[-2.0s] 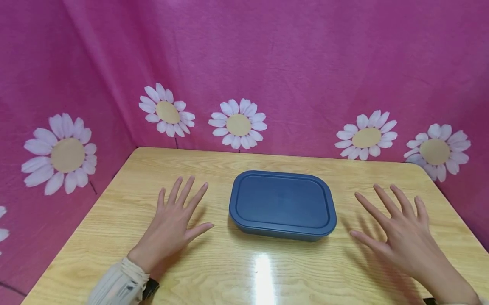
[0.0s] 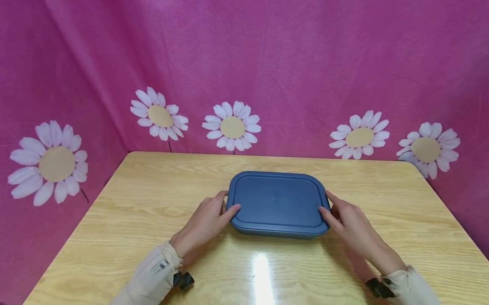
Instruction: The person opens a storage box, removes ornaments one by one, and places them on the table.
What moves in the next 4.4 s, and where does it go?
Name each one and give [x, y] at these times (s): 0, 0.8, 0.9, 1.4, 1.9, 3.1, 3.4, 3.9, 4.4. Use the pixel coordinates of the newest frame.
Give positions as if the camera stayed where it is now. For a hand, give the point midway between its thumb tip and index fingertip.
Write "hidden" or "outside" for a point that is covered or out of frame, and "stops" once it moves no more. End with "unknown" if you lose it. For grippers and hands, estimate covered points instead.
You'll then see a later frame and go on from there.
blue box lid: [278, 202] [284, 199] [284, 204] [285, 255] [278, 281] [280, 269] stops
left hand: [240, 197] [234, 194] [233, 198] [230, 243] [228, 273] [230, 196] [240, 190] stops
right hand: [319, 197] [332, 197] [333, 202] [339, 250] [337, 282] [317, 209] [296, 198] [285, 205] [284, 205]

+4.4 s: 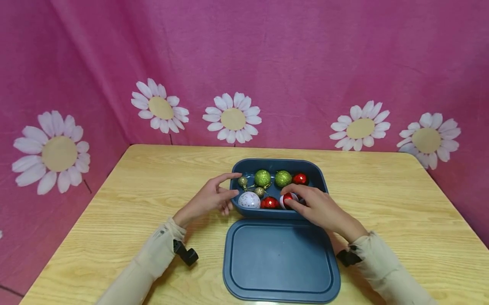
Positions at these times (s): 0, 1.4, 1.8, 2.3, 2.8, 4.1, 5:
red and white ball ornament: [288, 200] [307, 186] [321, 178] [346, 173] [345, 188] stops
right hand: [284, 196] [303, 184] [317, 174] [339, 170] [338, 184] [323, 173] [300, 184]

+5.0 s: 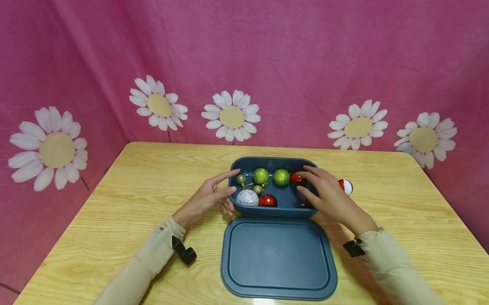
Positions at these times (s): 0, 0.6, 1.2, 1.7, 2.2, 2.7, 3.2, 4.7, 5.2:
shiny red ball ornament: [298, 179] [294, 188] [298, 191] [303, 187] [313, 183] [323, 184] [329, 186] [337, 205] [335, 201]
right hand: [298, 182] [296, 186] [296, 189] [301, 185] [310, 184] [321, 184] [325, 186] [332, 196] [308, 180]

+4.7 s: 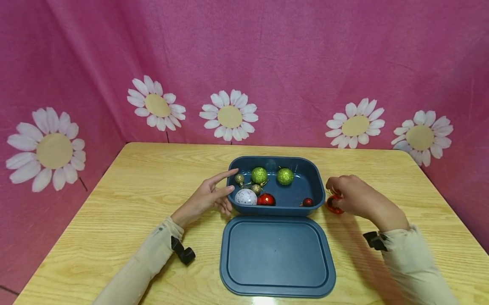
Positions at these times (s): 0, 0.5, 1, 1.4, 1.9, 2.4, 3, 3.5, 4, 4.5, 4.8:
small dark red ball ornament: [307, 202] [307, 202] hidden hidden hidden [304, 192] [338, 177] [362, 181] [356, 191] stops
right hand: [330, 194] [305, 179] [284, 201] [285, 206] [286, 205] [299, 193] [332, 177] [354, 181] [353, 187] [352, 180] [340, 180]

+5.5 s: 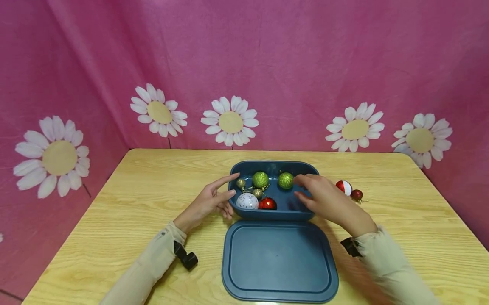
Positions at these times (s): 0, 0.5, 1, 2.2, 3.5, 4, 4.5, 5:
shiny red ball ornament: [267, 204] [267, 204] [265, 205] [274, 202] [313, 191] [334, 183] [351, 187] [357, 195]
right hand: [294, 187] [270, 193] [263, 201] [267, 199] [308, 191] [328, 182] [344, 183] [349, 191]

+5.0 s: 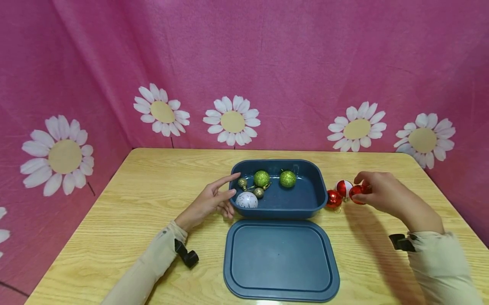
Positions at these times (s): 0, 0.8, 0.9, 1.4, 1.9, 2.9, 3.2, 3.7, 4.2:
shiny red ball ornament: [358, 194] [355, 201] [354, 202] [353, 203] [360, 205] stops
right hand: [351, 190] [347, 198] [347, 198] [347, 196] [342, 192] [295, 185] [284, 181] [284, 185] [284, 186]

